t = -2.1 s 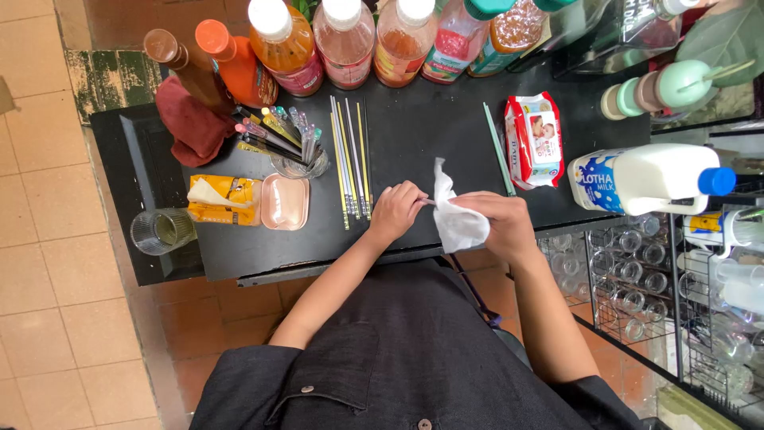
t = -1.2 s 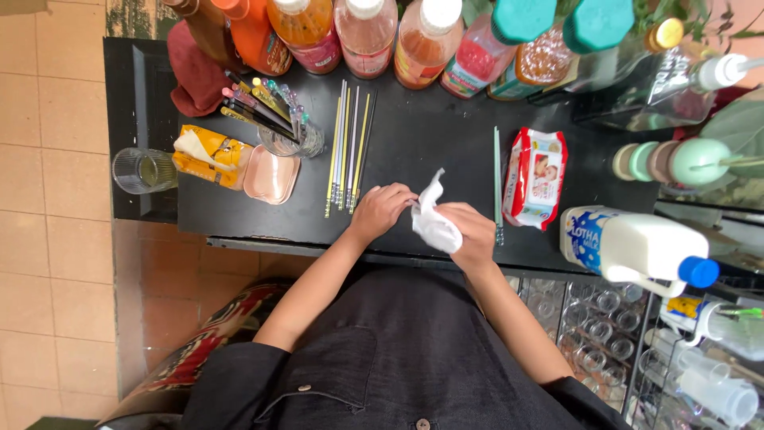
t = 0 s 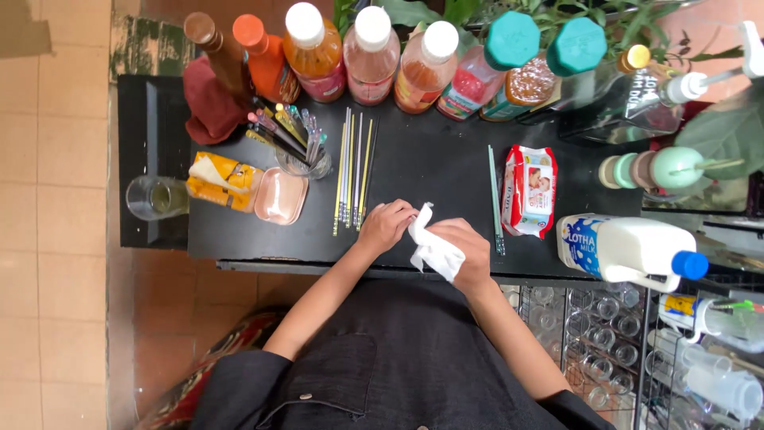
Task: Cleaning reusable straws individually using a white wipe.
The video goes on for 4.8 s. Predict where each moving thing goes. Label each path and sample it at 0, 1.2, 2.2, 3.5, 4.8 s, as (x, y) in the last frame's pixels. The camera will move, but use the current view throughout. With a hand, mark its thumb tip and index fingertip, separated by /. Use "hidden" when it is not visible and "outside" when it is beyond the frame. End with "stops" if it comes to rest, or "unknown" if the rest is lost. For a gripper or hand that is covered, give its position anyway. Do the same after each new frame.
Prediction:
white wipe: (434, 248) (427, 250) (436, 260) (396, 243) (467, 240)
lavender straw: (423, 223) (421, 228) (425, 227) (397, 229) (419, 218)
left hand: (412, 218)/(415, 214) (409, 221)/(412, 217) (410, 224)/(417, 215) (394, 229)/(398, 218) (394, 215)/(397, 209)
right hand: (423, 249)/(426, 234) (418, 245)/(426, 228) (427, 256)/(429, 241) (392, 239)/(394, 224) (452, 224)/(455, 214)

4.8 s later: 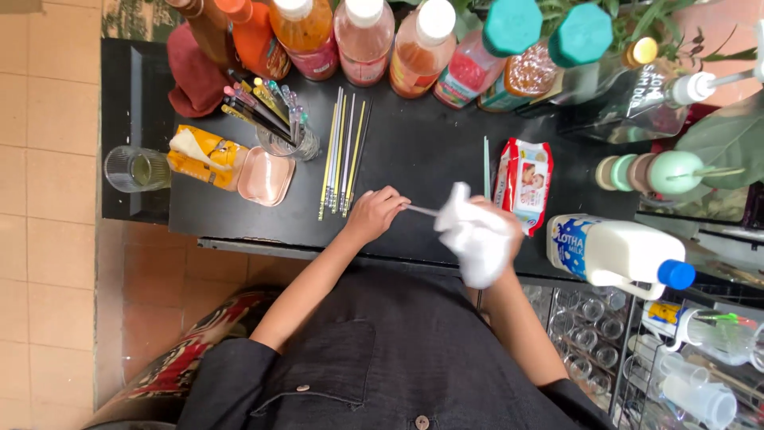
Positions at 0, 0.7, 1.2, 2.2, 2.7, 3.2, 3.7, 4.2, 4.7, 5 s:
white wipe: (475, 236) (508, 230) (545, 247) (492, 219) (453, 226) (441, 227) (453, 227) (445, 231) (438, 227) (455, 246)
lavender straw: (427, 211) (402, 145) (383, 149) stops
mint green straw: (486, 177) (486, 177) (486, 177) (457, 179) (434, 213) (430, 216) (439, 219) (428, 219) (424, 217) (434, 218)
left hand: (403, 207)/(406, 202) (400, 186)/(375, 151) (435, 181)/(432, 160) (455, 199)/(459, 194) (429, 207)/(436, 201) (423, 211)/(433, 205) (429, 211)/(428, 206) (419, 209)/(413, 207) (415, 211)/(412, 204) (424, 213)/(420, 206)
right hand: (461, 220)/(465, 210) (507, 239)/(503, 226) (532, 250)/(531, 233) (484, 225)/(485, 208) (439, 224)/(446, 207) (434, 229)/(434, 214) (444, 228)/(442, 216) (435, 233)/(432, 223) (430, 227)/(425, 211) (435, 237)/(442, 231)

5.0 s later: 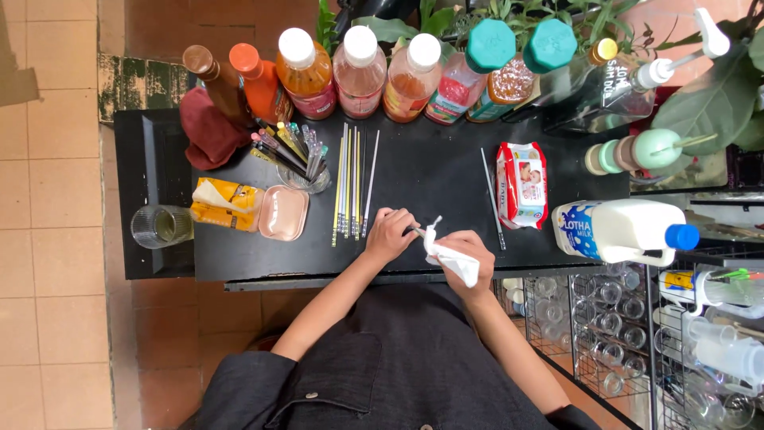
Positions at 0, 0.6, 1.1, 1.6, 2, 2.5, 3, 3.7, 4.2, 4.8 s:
white wipe: (451, 259) (435, 242) (456, 257) (451, 227) (453, 241) (428, 243) (443, 258) (444, 246) (427, 230) (442, 237)
mint green straw: (427, 236) (429, 232) (443, 232) (440, 218) (436, 227) (418, 234) (417, 232) (425, 220) (443, 232) (423, 221)
left hand: (417, 234)/(412, 228) (419, 230)/(415, 227) (416, 224)/(429, 206) (422, 221)/(424, 214) (418, 230)/(413, 225) (412, 232)/(407, 228) (407, 231)/(407, 227) (406, 218)/(414, 204) (406, 219)/(415, 207) (404, 220)/(403, 215)
right hand: (431, 254)/(436, 247) (432, 243)/(426, 228) (442, 253)/(442, 236) (440, 230)/(436, 218) (438, 240)/(438, 232) (424, 243)/(420, 227) (424, 258)/(430, 243) (429, 242)/(431, 225) (422, 232)/(415, 217) (425, 238)/(426, 226)

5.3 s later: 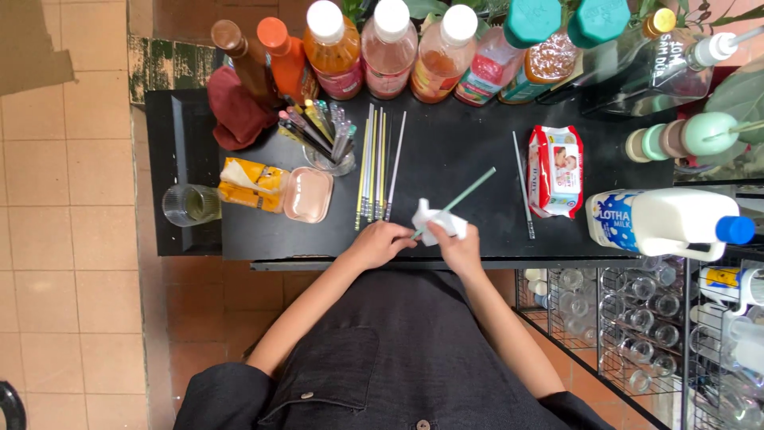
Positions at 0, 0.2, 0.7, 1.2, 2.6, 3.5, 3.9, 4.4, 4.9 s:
white wipe: (438, 222) (485, 203) (506, 204) (559, 204) (533, 200) (493, 203) (488, 204) (493, 203) (466, 194)
mint green straw: (454, 203) (430, 223) (412, 172) (437, 153) (413, 151) stops
mint green straw: (523, 184) (523, 184) (523, 184) (523, 184) (514, 175) (475, 200) (477, 201) (470, 194) (457, 192)
left hand: (412, 243)/(413, 238) (394, 247)/(395, 243) (400, 222)/(396, 196) (444, 191)/(452, 174) (503, 185)/(503, 175) (461, 203)/(469, 195) (460, 202)/(462, 194) (452, 191)/(456, 185) (448, 196)/(447, 189)
right hand: (429, 226)/(430, 219) (477, 206)/(479, 198) (502, 206)/(505, 195) (555, 204)/(555, 195) (526, 204)/(521, 196) (486, 203)/(484, 190) (486, 208)/(478, 194) (480, 202)/(478, 188) (465, 198)/(455, 184)

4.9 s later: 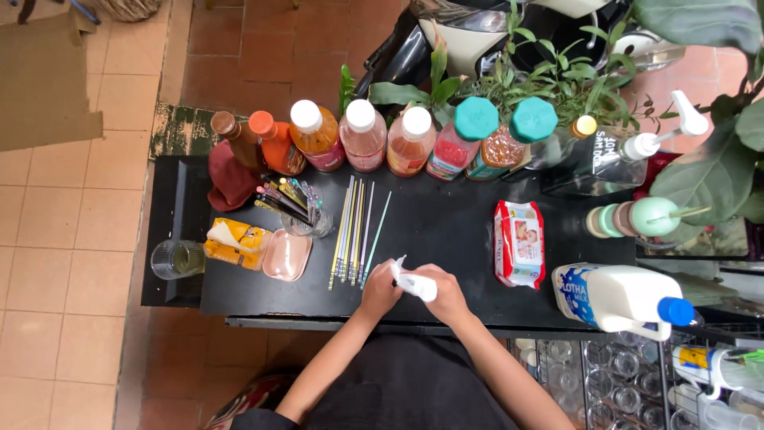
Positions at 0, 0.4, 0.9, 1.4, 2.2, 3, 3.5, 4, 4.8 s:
white wipe: (414, 283) (437, 300) (413, 280) (411, 300) (419, 303) (440, 271) (413, 277) (412, 296) (442, 267)
mint green straw: (406, 281) (420, 285) (403, 277) (398, 283) (409, 280) (424, 269) (404, 272) (403, 278) (420, 259)
left hand: (405, 280)/(404, 273) (419, 274)/(406, 271) (400, 278)/(409, 270) (392, 277)/(396, 273) (406, 274)/(400, 271) (411, 268)/(415, 260) (399, 268)/(412, 260) (396, 274)/(396, 271) (409, 269)/(408, 263)
right hand: (414, 286)/(404, 273) (422, 298)/(419, 287) (413, 284)/(405, 272) (398, 293)/(403, 279) (410, 295)/(409, 278) (428, 275)/(426, 261) (411, 277)/(407, 266) (400, 291)/(408, 275) (430, 263)/(431, 248)

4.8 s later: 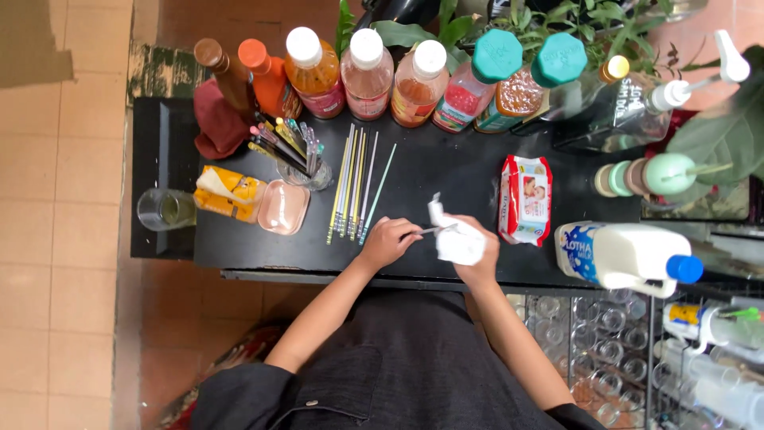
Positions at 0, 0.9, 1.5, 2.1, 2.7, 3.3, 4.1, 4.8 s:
white wipe: (457, 239) (483, 224) (453, 238) (442, 243) (411, 225) (474, 243) (466, 258) (427, 263)
mint green straw: (433, 229) (389, 177) (377, 186) stops
yellow straw: hidden hidden hidden (234, 172) (380, 231) (428, 248) (442, 252) (409, 265)
left hand: (420, 238)/(418, 232) (391, 207)/(369, 170) (338, 191)/(331, 187) (214, 175)/(203, 171) (305, 239)/(309, 239) (397, 254)/(404, 250) (431, 255)/(428, 247) (400, 266)/(401, 261)
right hand: (445, 235)/(446, 218) (473, 228)/(471, 215) (444, 242)/(443, 230) (433, 250)/(432, 241) (404, 238)/(404, 220) (451, 246)/(454, 240) (456, 263)/(452, 255) (409, 272)/(411, 263)

